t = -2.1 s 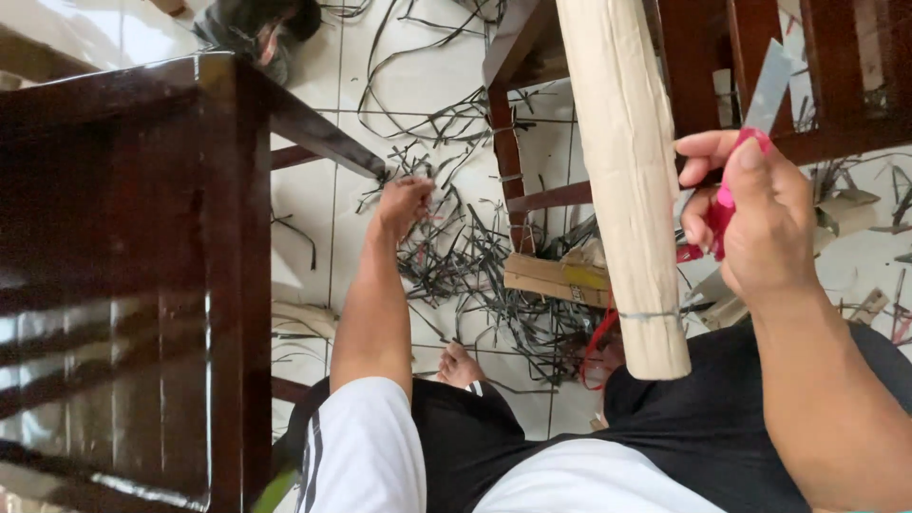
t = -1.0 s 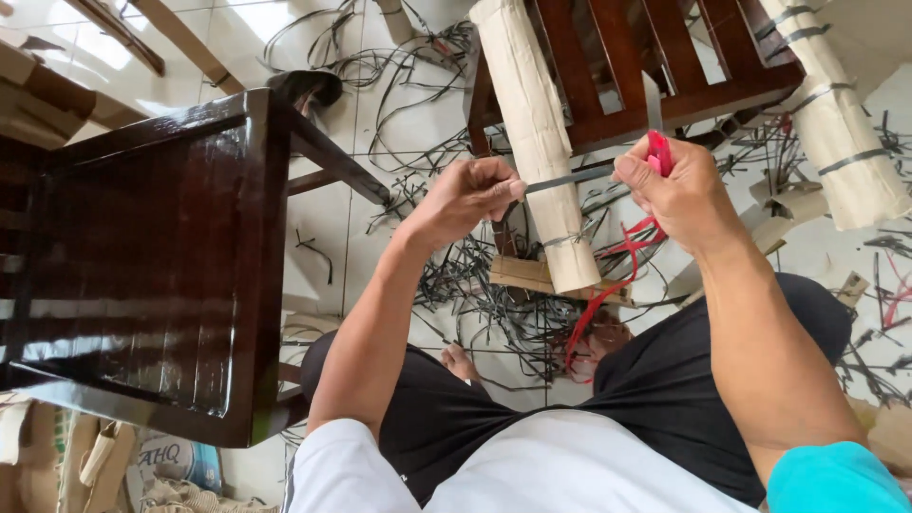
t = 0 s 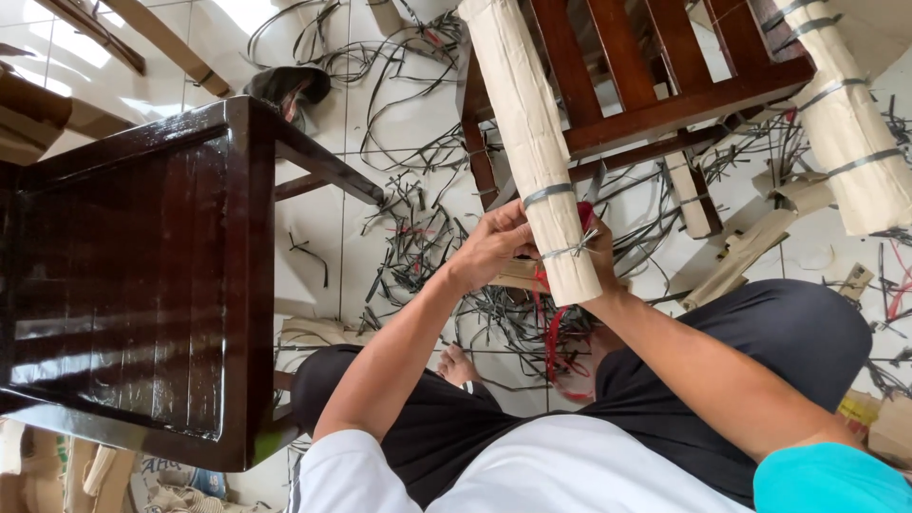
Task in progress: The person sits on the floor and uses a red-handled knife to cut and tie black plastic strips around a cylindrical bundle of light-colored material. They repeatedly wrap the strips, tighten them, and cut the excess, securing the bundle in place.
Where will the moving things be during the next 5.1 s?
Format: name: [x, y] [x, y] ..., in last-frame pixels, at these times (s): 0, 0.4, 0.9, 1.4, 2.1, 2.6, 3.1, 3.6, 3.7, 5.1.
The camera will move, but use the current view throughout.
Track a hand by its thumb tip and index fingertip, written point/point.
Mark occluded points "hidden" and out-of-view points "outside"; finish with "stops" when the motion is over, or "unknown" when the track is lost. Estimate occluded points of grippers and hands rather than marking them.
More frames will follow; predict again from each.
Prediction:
red-handled knife: [587, 205] [583, 212] [617, 181] [602, 193] [644, 179] [612, 200] [649, 217] [634, 218] [635, 200] [562, 191]
black plastic strip: [547, 192] [548, 195] [541, 193] [540, 194] [545, 188] [559, 215] [591, 258] [594, 255] [589, 240] hidden
red plastic string: [553, 325] [551, 324] [559, 326] [557, 327] [555, 317] [556, 320] [580, 305] [584, 305] [585, 303] [581, 317]
left hand: [546, 219]/[544, 226] [549, 230]/[545, 232] [510, 207]/[508, 211] [506, 197]/[506, 200] [524, 225]/[519, 228] [536, 242]/[537, 244] [517, 313]/[512, 317] [532, 306]/[535, 300] [522, 278]/[524, 273] [540, 193]/[551, 184]
right hand: [571, 227]/[561, 227] [564, 234]/[549, 230] [601, 185]/[615, 121] [587, 198]/[583, 142] [631, 173]/[599, 182] [574, 205]/[568, 184] [616, 244]/[622, 258] [607, 245]/[608, 259] [607, 223]/[611, 237] [551, 179]/[560, 184]

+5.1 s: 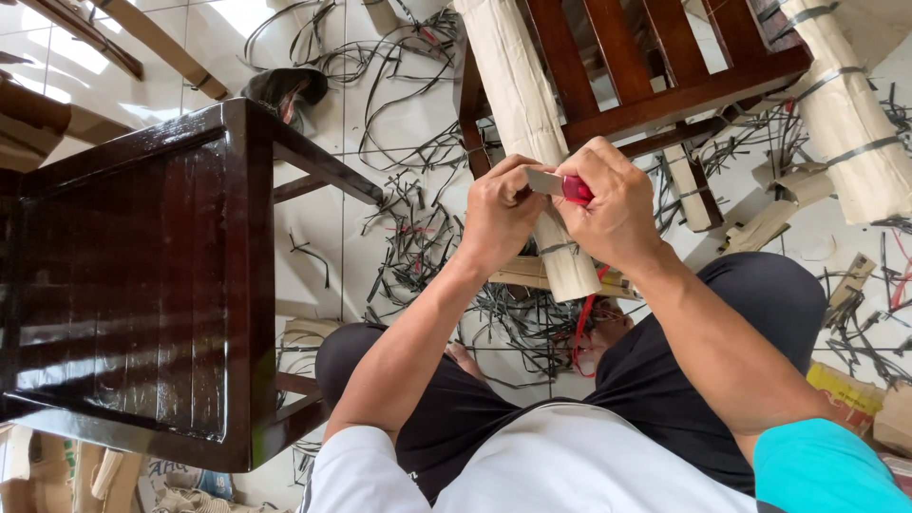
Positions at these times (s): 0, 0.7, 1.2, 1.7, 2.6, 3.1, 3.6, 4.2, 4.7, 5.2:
red-handled knife: [564, 187] [584, 174] [582, 184] [586, 183] [562, 177] [580, 157] [577, 156] [586, 159] [599, 169] [602, 173]
left hand: [542, 189]/[554, 180] [556, 191]/[557, 188] [554, 187]/[557, 185] [544, 174]/[545, 176] [533, 190]/[519, 147] [547, 190]/[541, 183] [539, 189]/[534, 198] [523, 201]/[522, 218] [535, 192]/[542, 205] [557, 197]/[559, 191]
right hand: [553, 175]/[562, 180] [559, 171]/[561, 176] [563, 181]/[577, 187] [563, 180]/[579, 185] [557, 181]/[563, 178] [552, 177]/[559, 189] [551, 174]/[580, 180] [559, 169]/[594, 179] [553, 185]/[587, 193] [561, 185]/[576, 202]

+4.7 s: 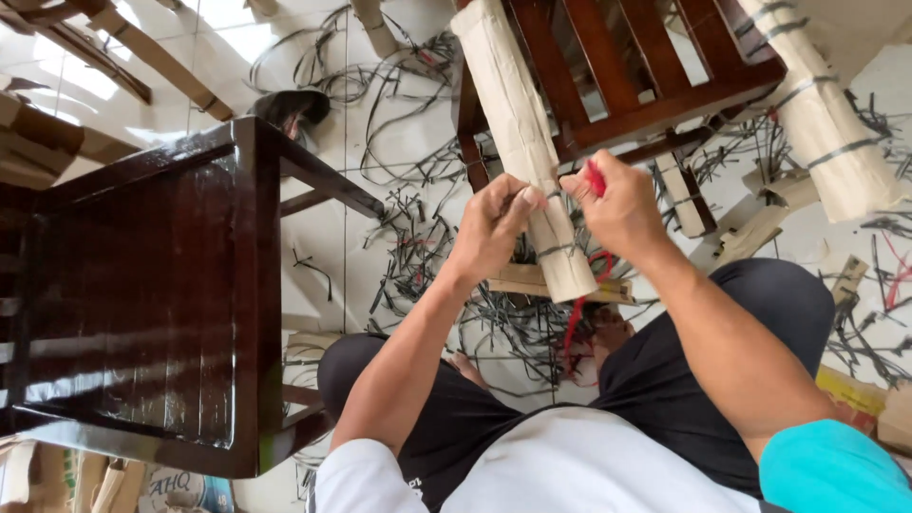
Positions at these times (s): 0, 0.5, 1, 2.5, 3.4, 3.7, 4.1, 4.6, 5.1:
red-handled knife: [591, 172] [593, 176] [586, 168] [590, 175] [571, 178] [576, 183] [616, 175] [527, 132] [555, 108]
red plastic string: [580, 305] [572, 306] [570, 307] [571, 307] [581, 302] [581, 303] [598, 306] [593, 260] [516, 242]
left hand: [530, 195]/[537, 208] [551, 200]/[553, 193] [551, 200]/[548, 198] [538, 191]/[547, 174] [527, 202]/[528, 196] [519, 214]/[513, 208] [467, 196]/[468, 189] [459, 224]/[462, 227] [408, 187]/[411, 180]
right hand: [548, 188]/[580, 196] [554, 188]/[570, 204] [547, 181]/[546, 177] [560, 181]/[564, 185] [569, 187]/[570, 187] [577, 192]/[580, 186] [589, 198]/[605, 181] [516, 148]/[544, 139] [552, 116]/[562, 109]

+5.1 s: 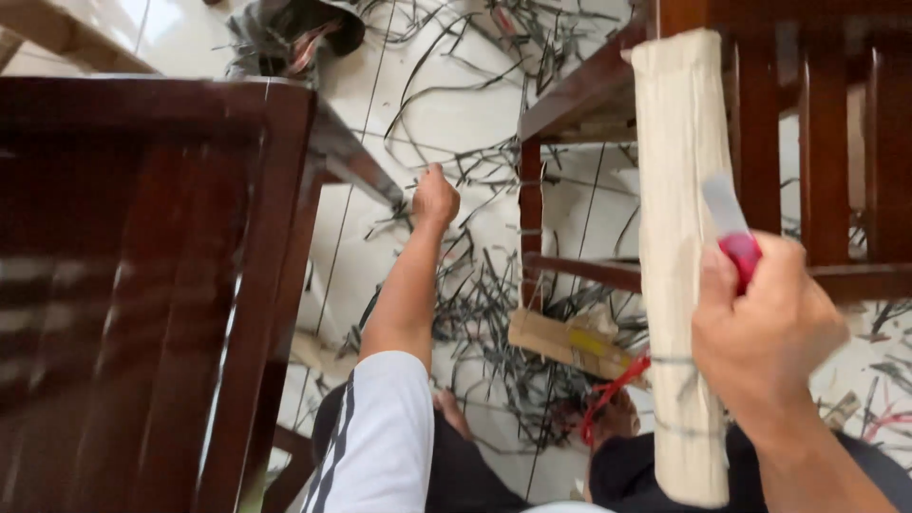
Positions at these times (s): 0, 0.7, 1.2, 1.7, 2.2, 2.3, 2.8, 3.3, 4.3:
red-handled knife: [735, 242] [740, 214] [891, 359] outside outside outside outside outside outside
long black plastic strip: [399, 114] [417, 124] [614, 270] [772, 457] [849, 349] [874, 348] [800, 375] [783, 284] [804, 313]
red plastic string: [618, 385] [616, 380] outside outside [843, 501] [858, 507] outside [832, 473] [810, 448]
left hand: [437, 187]/[441, 178] [443, 171]/[446, 182] [660, 296]/[658, 251] [385, 249]/[388, 212] [455, 232]/[476, 228] [500, 235]/[520, 233] [836, 373]/[817, 340] [606, 218]/[609, 202] [708, 274]/[694, 274]
right hand: [728, 251]/[745, 247] [725, 227]/[735, 241] [809, 355]/[784, 337] outside outside outside [854, 408]/[866, 359] [896, 311]/[904, 344] [855, 296]/[868, 309]

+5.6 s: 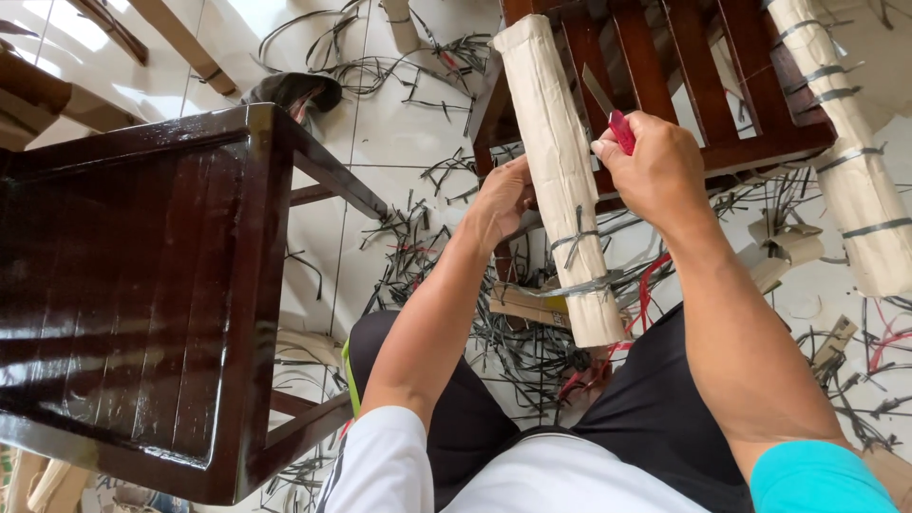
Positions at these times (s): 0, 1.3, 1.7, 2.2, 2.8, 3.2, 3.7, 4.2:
red-handled knife: [616, 123] [612, 124] [598, 139] [601, 147] [580, 149] [574, 148] [595, 119] [605, 114]
long black plastic strip: [590, 154] [517, 148] [518, 150] [520, 153] [551, 167] [552, 165] [567, 162] [571, 155]
red plastic string: [648, 276] [642, 277] [644, 283] [631, 282] [618, 271] [618, 272] [628, 262] [631, 263]
left hand: [545, 158]/[549, 158] [516, 159]/[502, 148] [526, 179]/[542, 170] [501, 157]/[501, 142] [545, 160]/[536, 141] [540, 160]/[534, 143] [584, 183]/[530, 117] [579, 150]/[523, 112]
right hand: [606, 146]/[607, 148] [595, 148]/[598, 152] [595, 162]/[603, 159] [594, 183]/[591, 166] [551, 175]/[547, 167] [547, 173]/[554, 183] [566, 146]/[569, 156] [579, 138]/[592, 152]

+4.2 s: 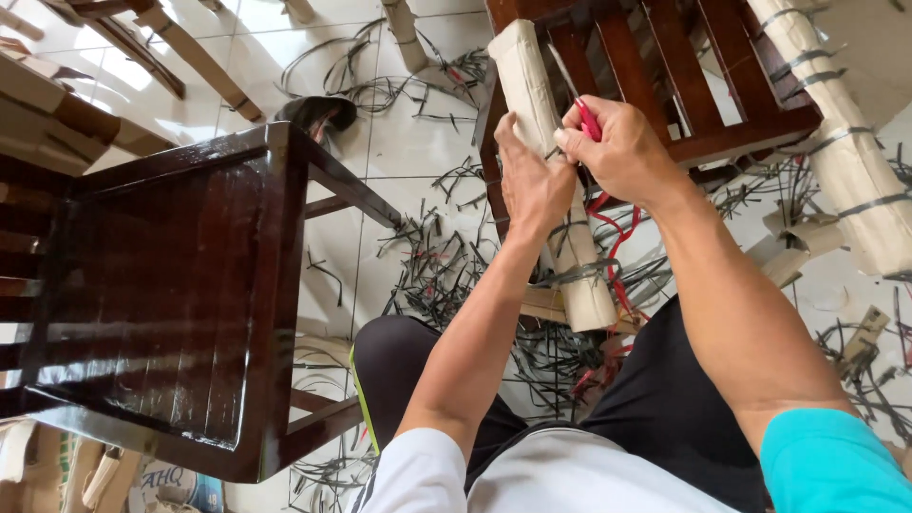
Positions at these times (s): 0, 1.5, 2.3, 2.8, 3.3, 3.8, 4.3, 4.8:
red-handled knife: [583, 110] [602, 106] [607, 114] [595, 121] [591, 137] [589, 124] [592, 130] [596, 125]
long black plastic strip: [556, 151] [561, 146] [564, 155] [559, 153] [558, 167] [557, 163] [553, 160] [548, 169]
red plastic string: [617, 248] [612, 242] [610, 245] [611, 247] [625, 251] [622, 255] [627, 265] [618, 255]
left hand: [563, 145]/[512, 115] [565, 152]/[564, 161] [566, 165]/[576, 138] [557, 141]/[567, 167] [544, 160]/[557, 138] [540, 152]/[545, 157] [532, 167]/[517, 186] [533, 148]/[533, 164]
right hand: [561, 134]/[574, 145] [568, 134]/[568, 134] [566, 139]/[572, 135] [564, 134]/[566, 138] [570, 163]/[568, 161] [562, 141]/[555, 132] [583, 145]/[596, 153] [566, 141]/[573, 159]

